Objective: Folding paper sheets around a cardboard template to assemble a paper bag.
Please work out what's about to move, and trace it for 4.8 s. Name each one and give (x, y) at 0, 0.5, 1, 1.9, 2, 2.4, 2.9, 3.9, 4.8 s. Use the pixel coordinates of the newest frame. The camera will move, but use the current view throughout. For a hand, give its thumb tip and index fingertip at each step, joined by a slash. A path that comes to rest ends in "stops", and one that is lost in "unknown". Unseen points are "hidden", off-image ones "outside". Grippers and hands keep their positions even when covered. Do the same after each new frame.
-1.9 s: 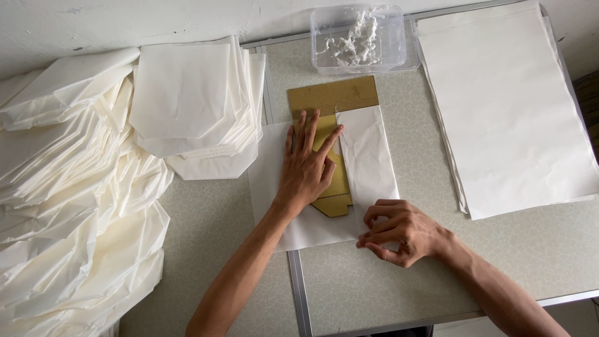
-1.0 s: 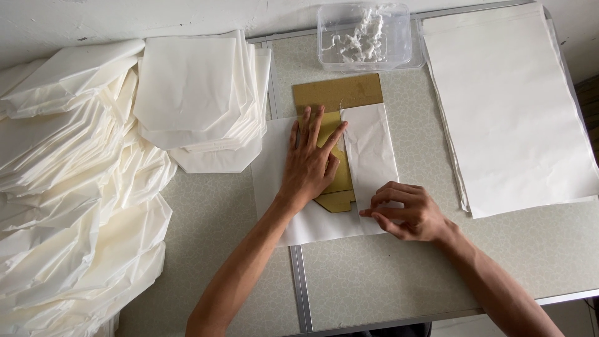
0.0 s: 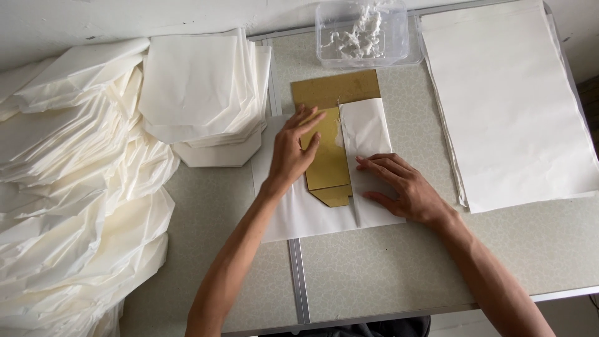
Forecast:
white paper sheet: (331, 178) (339, 178) (338, 171) (340, 168) stops
left hand: (318, 134)/(326, 110) (310, 173)/(282, 173) (322, 150)/(284, 113) (277, 107)/(270, 107) (247, 107)/(271, 94) (245, 140)/(266, 96) (273, 138)/(280, 102) (318, 121)/(302, 88) (346, 139)/(336, 111)
right hand: (364, 193)/(357, 164) (365, 195)/(359, 169) (363, 198)/(351, 180) (363, 194)/(352, 174) (363, 195)/(352, 174) (362, 194)/(351, 174) (367, 190)/(353, 172) (372, 187)/(353, 173) (367, 189)/(355, 161)

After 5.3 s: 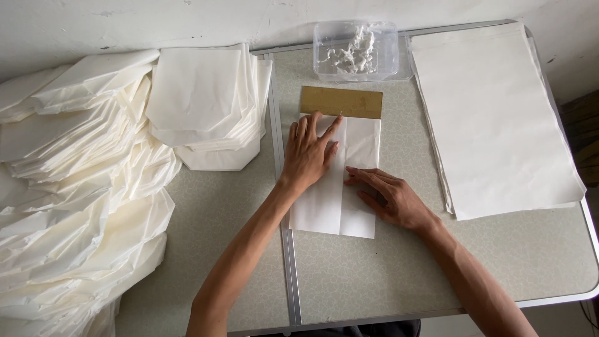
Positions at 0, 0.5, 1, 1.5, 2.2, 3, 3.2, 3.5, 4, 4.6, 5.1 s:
left hand: (335, 145)/(340, 119) (336, 182)/(343, 155) (333, 233)/(343, 196) (315, 247)/(319, 238) (305, 208)/(307, 162) (330, 204)/(313, 156) (328, 231)/(321, 171) (336, 244)/(343, 196) (297, 260)/(317, 230) (293, 209)/(298, 205) (308, 212)/(306, 182)
right hand: (360, 194)/(347, 169) (361, 192)/(349, 169) (360, 193)/(348, 168) (360, 191)/(347, 166) (360, 192)/(348, 167) (357, 199)/(348, 168) (354, 203)/(348, 167) (341, 205)/(341, 170) (344, 232)/(343, 168) (357, 204)/(348, 167) (376, 213)/(365, 158)

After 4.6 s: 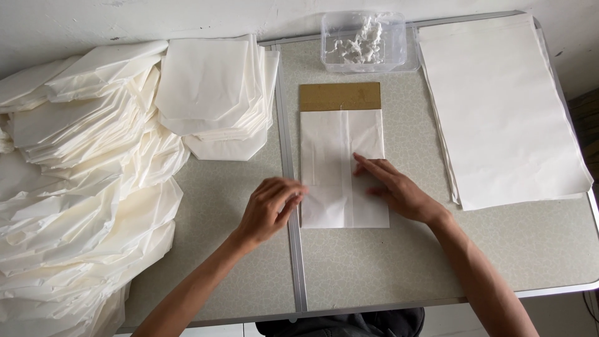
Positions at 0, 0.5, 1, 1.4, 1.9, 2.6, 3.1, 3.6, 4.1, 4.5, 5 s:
left hand: (302, 198)/(306, 194) (316, 202)/(314, 171) (354, 190)/(346, 151) (363, 222)/(354, 180) (342, 220)/(319, 181) (343, 197)/(338, 190) (333, 190)/(326, 191) (353, 201)/(344, 192) (307, 171)/(303, 199) (299, 166)/(315, 187) (307, 172)/(312, 195)
right hand: (365, 194)/(357, 157) (383, 204)/(374, 148) (353, 194)/(368, 149) (348, 204)/(346, 166) (366, 184)/(377, 144) (366, 193)/(356, 160) (386, 190)/(366, 153) (378, 195)/(362, 153) (412, 190)/(398, 137) (362, 237)/(348, 173) (371, 215)/(319, 202)

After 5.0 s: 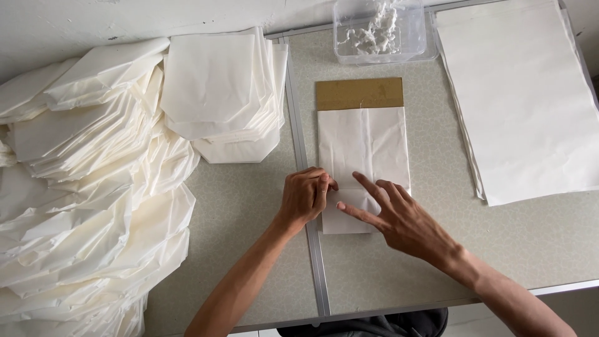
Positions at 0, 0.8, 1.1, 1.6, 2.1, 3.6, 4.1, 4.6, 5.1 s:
white paper sheet: (364, 170) (359, 163) (361, 162) (360, 160) stops
left hand: (325, 173)/(330, 196) (345, 181)/(340, 183) (350, 184)/(343, 180) (360, 171)/(360, 172) (368, 172)/(364, 171) (373, 161)/(371, 157) (378, 163)/(371, 159) (377, 165)/(380, 160) (375, 171)/(370, 162)
right hand: (392, 215)/(339, 204) (381, 185)/(361, 117) (380, 177)/(371, 126) (377, 169)/(370, 135) (380, 168)/(381, 149) (392, 161)/(380, 156) (404, 174)/(376, 157) (439, 151)/(391, 143) (405, 152)/(377, 143)

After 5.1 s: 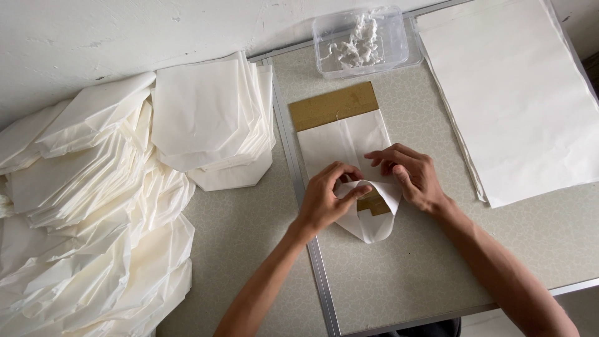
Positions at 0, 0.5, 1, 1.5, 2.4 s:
left hand: (370, 186)/(363, 177) (338, 190)/(335, 167) (332, 191)/(333, 159) (341, 175)/(330, 162) (330, 194)/(329, 161)
right hand: (397, 166)/(369, 157) (376, 196)/(360, 158) (368, 179)/(368, 141) (372, 187)/(366, 143) (365, 179)/(363, 141)

